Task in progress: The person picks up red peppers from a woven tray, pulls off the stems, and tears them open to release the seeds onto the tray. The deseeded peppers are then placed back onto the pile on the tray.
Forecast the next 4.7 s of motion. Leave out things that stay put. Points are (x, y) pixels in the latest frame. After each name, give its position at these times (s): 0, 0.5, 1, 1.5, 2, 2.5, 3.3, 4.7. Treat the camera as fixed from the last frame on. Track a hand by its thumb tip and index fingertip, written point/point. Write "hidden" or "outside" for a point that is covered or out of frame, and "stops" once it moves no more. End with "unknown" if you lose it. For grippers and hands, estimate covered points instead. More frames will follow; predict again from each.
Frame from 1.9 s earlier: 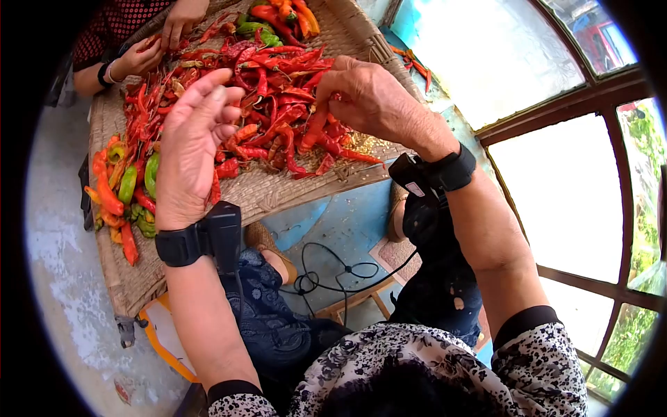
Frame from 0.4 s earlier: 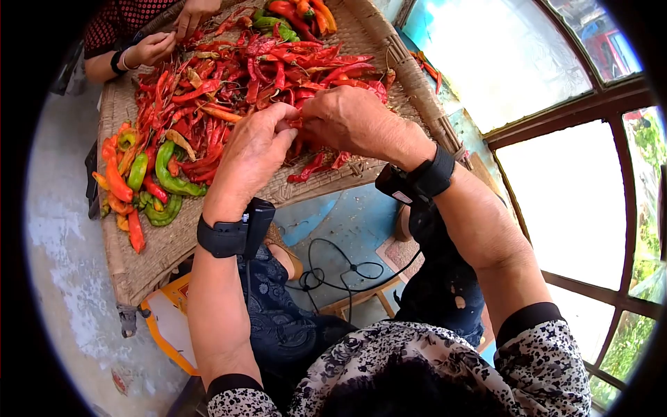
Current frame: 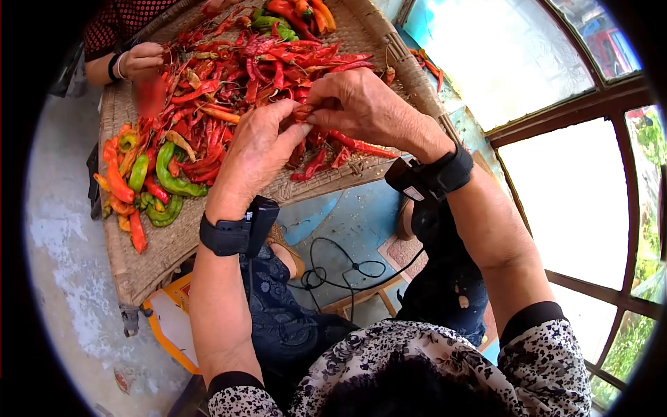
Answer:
broad red pepper: (302, 112) (287, 79) hidden hidden hidden hidden hidden hidden
left hand: (302, 126)/(304, 111) (299, 98)/(299, 96) (217, 78)/(224, 69) (174, 70)/(177, 64) (272, 75)/(275, 65) (314, 87)/(310, 84) (236, 77)/(245, 68) (297, 93)/(298, 76)
right hand: (310, 121)/(313, 105) (300, 94)/(307, 86) (309, 132)/(302, 124) (326, 123)/(334, 105) (348, 106)/(350, 102) (326, 105)/(329, 94) (336, 119)/(335, 111) (288, 83)/(296, 81)

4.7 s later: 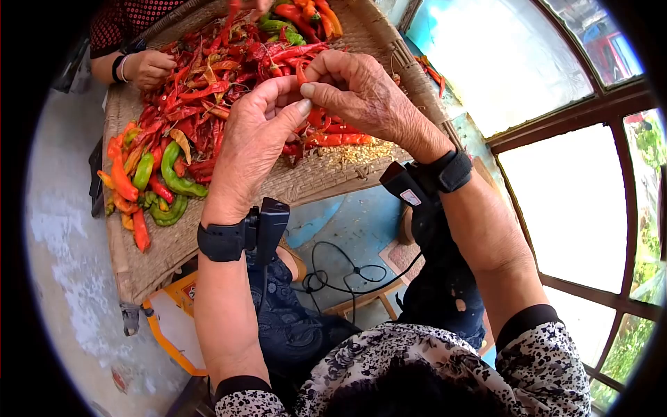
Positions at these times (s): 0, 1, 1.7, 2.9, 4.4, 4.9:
left hand: (309, 97)/(309, 80) (212, 79)/(220, 63) (122, 94)/(136, 86) (196, 58)/(203, 55) (134, 107)/(135, 105) (343, 100)/(338, 94)
right hand: (301, 87)/(308, 85) (327, 105)/(326, 94) (316, 131)/(308, 121) (353, 117)/(352, 108) (382, 108)/(385, 107) (339, 98)/(341, 96)

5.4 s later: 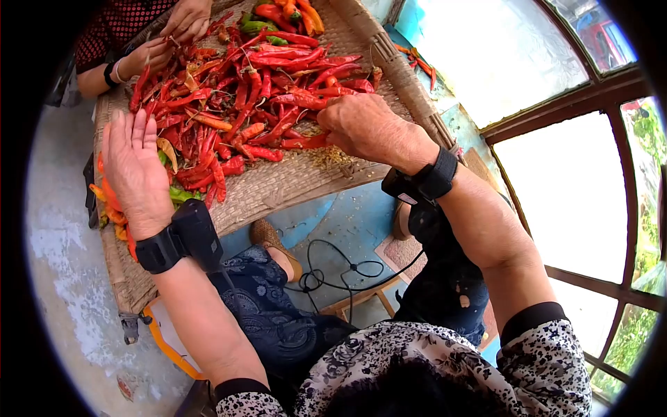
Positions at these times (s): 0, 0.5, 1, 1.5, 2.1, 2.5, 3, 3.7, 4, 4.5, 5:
long orange-red pepper: (306, 142) (295, 121) (210, 65) hidden hidden hidden hidden hidden hidden hidden hidden
thin red pepper: hidden hidden hidden hidden hidden hidden hidden hidden (256, 99) (106, 99) hidden
left hand: (119, 104)/(122, 96) (248, 88)/(251, 75) (196, 82)/(191, 72) (232, 93)/(232, 81) (149, 87)/(136, 80) (202, 85)/(198, 76) (257, 87)/(255, 78) (247, 98)/(243, 78) (253, 90)/(251, 88) (119, 99)/(96, 108) (250, 110)/(246, 100)
right hand: (334, 128)/(339, 123) (324, 110)/(323, 98) (320, 82)/(325, 69) (313, 105)/(319, 98) (305, 101)/(299, 84) (289, 112)/(282, 104) (273, 99)/(277, 94) (262, 106)/(265, 96) (260, 101)/(266, 96) (260, 129)/(257, 118) (262, 122)/(268, 109)

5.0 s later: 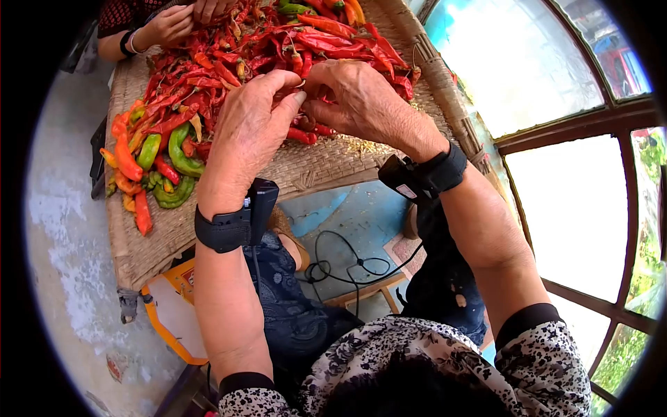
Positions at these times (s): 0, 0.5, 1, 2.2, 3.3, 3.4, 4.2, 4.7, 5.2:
left hand: (300, 86)/(293, 77) (181, 49)/(155, 44) (301, 101)/(299, 83) (266, 64)/(260, 50) (318, 89)/(320, 72) (320, 92)/(321, 73) (143, 55)/(101, 64) (323, 85)/(323, 72) (286, 76)/(277, 79)
right hand: (307, 101)/(313, 89) (304, 120)/(313, 108) (315, 108)/(316, 95) (357, 129)/(346, 123) (359, 116)/(359, 114) (360, 109)/(362, 106) (367, 119)/(369, 117) (363, 115)/(363, 113) (345, 114)/(350, 93)

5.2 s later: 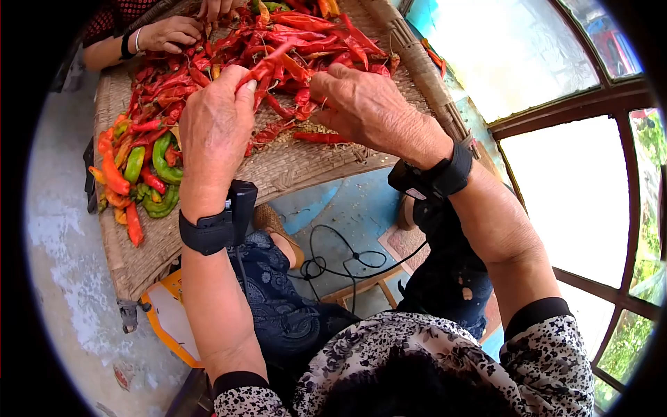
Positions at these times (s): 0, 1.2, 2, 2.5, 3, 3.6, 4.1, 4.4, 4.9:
orange-red pepper with long stem: hidden hidden hidden hidden hidden (271, 101) (241, 68) (264, 73) hidden
shriveled yellow-brown pepper: hidden hidden hidden hidden hidden (237, 145) (245, 130) (249, 123) (254, 114)
left hand: (252, 78)/(245, 82) (123, 97)/(138, 92) (183, 60)/(180, 49) (217, 62)/(218, 50) (278, 84)/(272, 87) (203, 53)/(193, 46) (249, 70)/(256, 74) (259, 79)/(262, 83) (188, 41)/(152, 37)
right hand: (318, 110)/(321, 87) (294, 116)/(299, 101) (288, 96)/(290, 82) (292, 112)/(293, 107) (316, 72)/(326, 71) (290, 59)/(293, 81) (292, 105)/(289, 98) (290, 108)/(290, 101) (299, 113)/(297, 106)

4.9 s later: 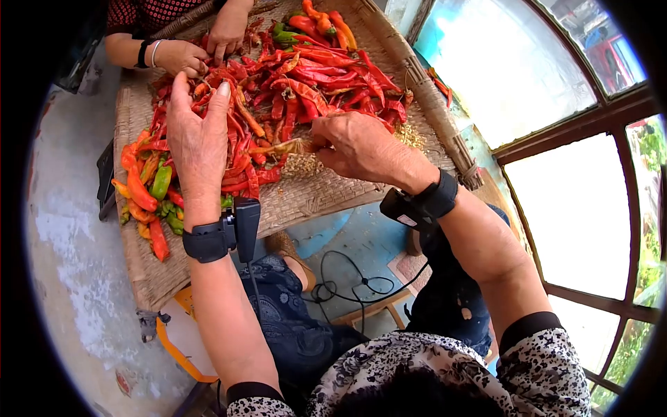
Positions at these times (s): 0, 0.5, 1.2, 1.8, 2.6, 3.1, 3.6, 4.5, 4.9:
large orange pepper: hidden hidden hidden hidden (367, 133) (332, 100) (300, 98) (445, 272) (330, 251)
shriveled yellow-brown pepper: (281, 148) (333, 137) hidden hidden hidden hidden hidden hidden hidden
left hand: (223, 76)/(186, 65) (336, 143)/(324, 136) (274, 109)/(270, 96) (326, 147)/(332, 122) (200, 93)/(187, 85) (323, 122)/(315, 100) (300, 91)/(298, 80) (435, 327)/(390, 315) (331, 278)/(288, 211)
right hand: (323, 150)/(320, 143) (348, 138)/(349, 123) (350, 142)/(354, 139) (339, 140)/(345, 136) (367, 115)/(356, 113) (334, 109)/(331, 99) (336, 99)/(335, 84) (347, 121)/(341, 113) (341, 137)/(351, 121)

